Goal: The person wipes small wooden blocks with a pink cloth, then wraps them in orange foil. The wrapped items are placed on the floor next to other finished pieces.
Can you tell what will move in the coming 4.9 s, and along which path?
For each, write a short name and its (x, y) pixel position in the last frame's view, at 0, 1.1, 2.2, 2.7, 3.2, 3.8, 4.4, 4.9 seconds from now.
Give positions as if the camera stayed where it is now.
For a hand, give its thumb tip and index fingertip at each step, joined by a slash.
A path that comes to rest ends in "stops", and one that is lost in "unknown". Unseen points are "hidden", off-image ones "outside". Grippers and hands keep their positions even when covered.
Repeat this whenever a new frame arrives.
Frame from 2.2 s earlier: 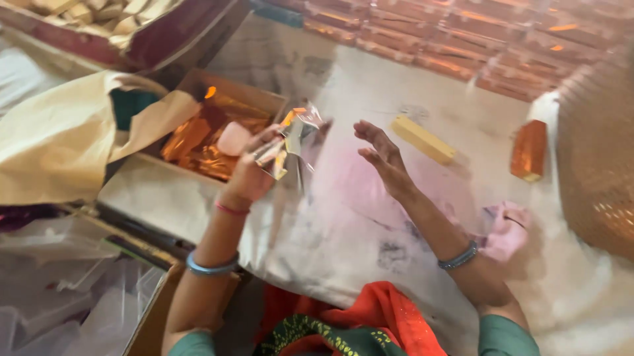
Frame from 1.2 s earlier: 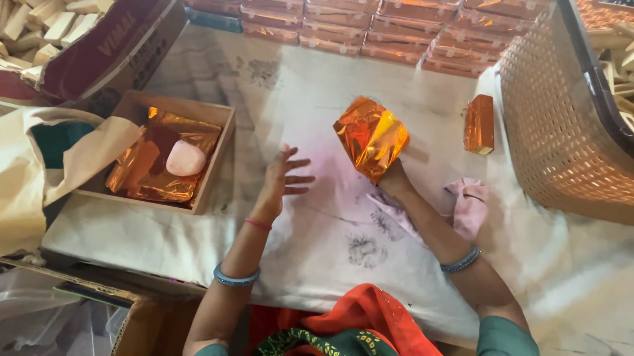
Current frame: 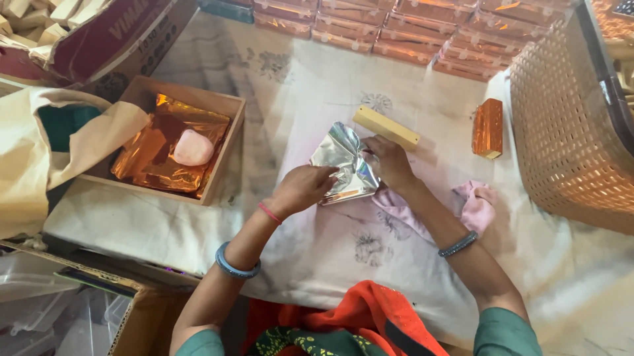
orange and silver foil sheet: (344, 163) (349, 151) (354, 155) (353, 158) (351, 167) (343, 170) stops
pale wooden block: (386, 129) (386, 129) (387, 124) (391, 121) (348, 135) (341, 146) (341, 148) (341, 154)
left hand: (335, 181)/(336, 173) (339, 176)/(333, 159) (347, 187)/(350, 150) (352, 194)/(349, 151) (355, 198)/(349, 160) (354, 206)/(347, 166) (354, 208)/(347, 169) (355, 214)/(345, 176)
right hand: (362, 154)/(361, 144) (361, 191)/(356, 160) (407, 137)/(409, 123) (399, 139)/(400, 116) (359, 152)/(358, 125) (358, 158)/(353, 135) (353, 160)/(351, 139) (356, 166)/(350, 144)

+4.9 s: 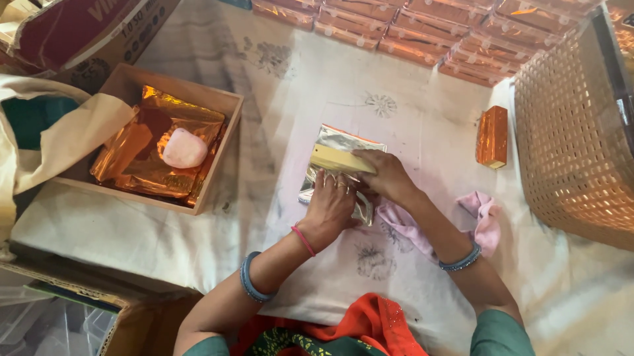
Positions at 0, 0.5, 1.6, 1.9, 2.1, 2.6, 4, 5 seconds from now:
orange and silver foil sheet: (344, 176) (347, 178) (341, 161) (340, 166) (343, 163) (347, 170) (383, 140) (376, 148)
left hand: (357, 225)/(347, 185) (358, 226)/(349, 186) (325, 134)/(335, 112) (325, 150)/(333, 143) (322, 161)/(326, 157) (321, 172)/(326, 163) (362, 140)/(364, 124) (356, 166)/(355, 141)
right hand: (359, 175)/(354, 151) (366, 146)/(370, 128) (357, 159)/(353, 150) (361, 164)/(358, 155) (364, 174)/(359, 166) (376, 156)/(374, 145) (404, 135)/(409, 132) (397, 150)/(395, 131)

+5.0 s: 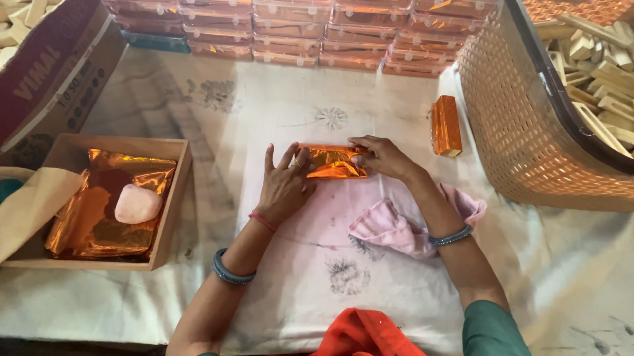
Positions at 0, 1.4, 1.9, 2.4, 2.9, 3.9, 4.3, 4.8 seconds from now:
left hand: (315, 184)/(310, 160) (332, 200)/(339, 176) (338, 181)/(327, 170) (339, 189)/(327, 170) (332, 194)/(322, 157) (336, 197)/(327, 185) (334, 195)/(325, 181) (333, 196)/(324, 180)
right hand: (354, 160)/(349, 141) (352, 162)/(347, 142) (351, 164)/(348, 142) (352, 165)/(351, 145) (357, 168)/(353, 151) (352, 168)/(344, 151) (350, 171)/(344, 152) (348, 173)/(343, 151)

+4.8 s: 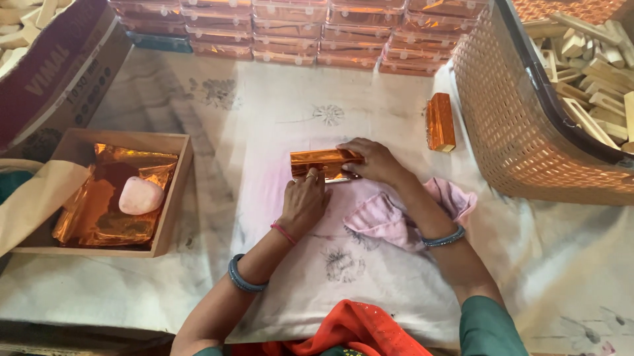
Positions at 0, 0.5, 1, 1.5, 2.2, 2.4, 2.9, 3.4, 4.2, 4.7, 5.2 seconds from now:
orange and silver foil sheet: (325, 163) (327, 169) (327, 172) (355, 145) (417, 117) (419, 115) (421, 123) stops
pink cloth: (398, 222) (398, 222) (398, 222) (398, 222) (398, 222) (398, 222) (423, 235) (436, 244) stops
left hand: (330, 191)/(321, 176) (328, 189)/(317, 190) (331, 206)/(322, 211) (330, 205)/(322, 209) (330, 205)/(321, 210) (330, 204)/(321, 209) (326, 204)/(322, 203) (382, 184)/(380, 161) (379, 189)/(381, 164) stops
right hand: (345, 169)/(340, 148) (348, 167)/(343, 153) (350, 181)/(341, 157) (366, 174)/(366, 154) (408, 137)/(420, 124) (408, 135)/(421, 123) (385, 222)/(380, 193) (537, 139)/(546, 122) (544, 70)/(524, 69) unknown

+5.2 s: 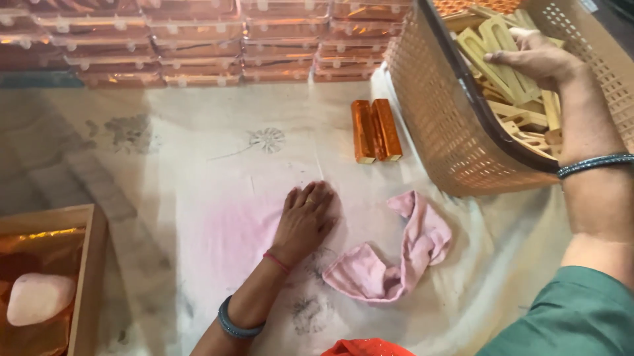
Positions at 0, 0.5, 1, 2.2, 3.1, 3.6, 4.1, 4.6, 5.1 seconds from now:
pink cloth: (401, 259) (401, 259) (401, 259) (401, 259) (400, 252) (405, 204) (346, 248) (300, 251) (311, 238)
slotted wooden block: (485, 62) (492, 63) (498, 35) (295, 186) (288, 188) (280, 193) stops
slotted wooden block: (509, 57) (520, 59) (518, 36) (342, 210) (348, 229) stops
left hand: (332, 220)/(330, 193) (334, 222)/(331, 194) (332, 225)/(329, 198) (278, 211)/(264, 178) (274, 221)/(260, 194) (368, 255)/(362, 218) (249, 228)/(249, 214) (240, 267)/(241, 259) (217, 273)/(210, 238)
right hand: (487, 59)/(488, 54) (500, 56)/(496, 43) (505, 61)/(522, 34) (345, 219)/(333, 188) (429, 209)/(438, 189) (422, 179)/(436, 167) (386, 226)/(397, 209) (373, 197)/(371, 180) (386, 191)/(398, 170)

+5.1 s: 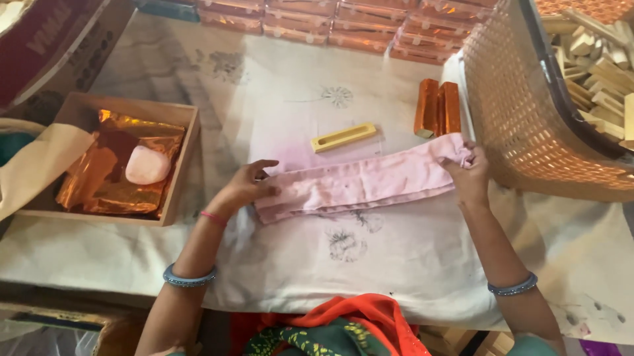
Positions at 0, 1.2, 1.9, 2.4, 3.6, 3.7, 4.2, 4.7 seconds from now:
pink cloth: (362, 182) (310, 190) (288, 193) (304, 188) (392, 138) (386, 135) (342, 160) (351, 147)
slotted wooden block: (344, 136) (344, 136) (344, 136) (344, 136) (341, 143) (342, 145) (343, 148) (336, 154)
left hand: (277, 190)/(276, 163) (277, 187)/(266, 153) (268, 168)/(267, 158) (295, 183)/(287, 146) (321, 161)/(312, 143) (321, 163)/(315, 153) (327, 166)/(318, 160) (327, 170)/(319, 162)
right hand: (438, 159)/(454, 141) (354, 191)/(359, 160) (289, 218)/(281, 203) (315, 195)/(321, 163) (401, 147)/(392, 126) (394, 141)/(386, 126) (338, 161)/(336, 152) (344, 155)/(343, 146)

